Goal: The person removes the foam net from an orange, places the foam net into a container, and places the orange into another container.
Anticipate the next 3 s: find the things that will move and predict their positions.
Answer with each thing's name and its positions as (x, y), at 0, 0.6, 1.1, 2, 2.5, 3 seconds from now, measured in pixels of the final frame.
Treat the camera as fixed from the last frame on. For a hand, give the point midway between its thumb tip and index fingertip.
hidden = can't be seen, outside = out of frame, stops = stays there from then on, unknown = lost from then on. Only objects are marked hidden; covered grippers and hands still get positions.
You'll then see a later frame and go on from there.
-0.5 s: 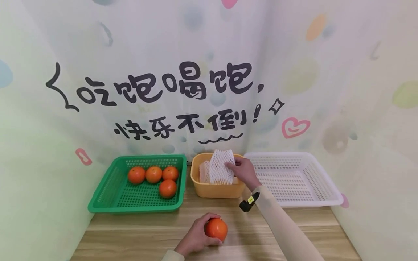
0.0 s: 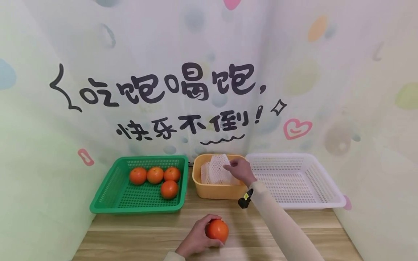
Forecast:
orange: (218, 231) (218, 231) (211, 223) (170, 190) (155, 179) (153, 185)
left hand: (222, 230) (222, 230) (215, 220) (173, 186) (158, 175) (157, 180)
right hand: (226, 165) (230, 166) (227, 170) (199, 190) (177, 201) (173, 207)

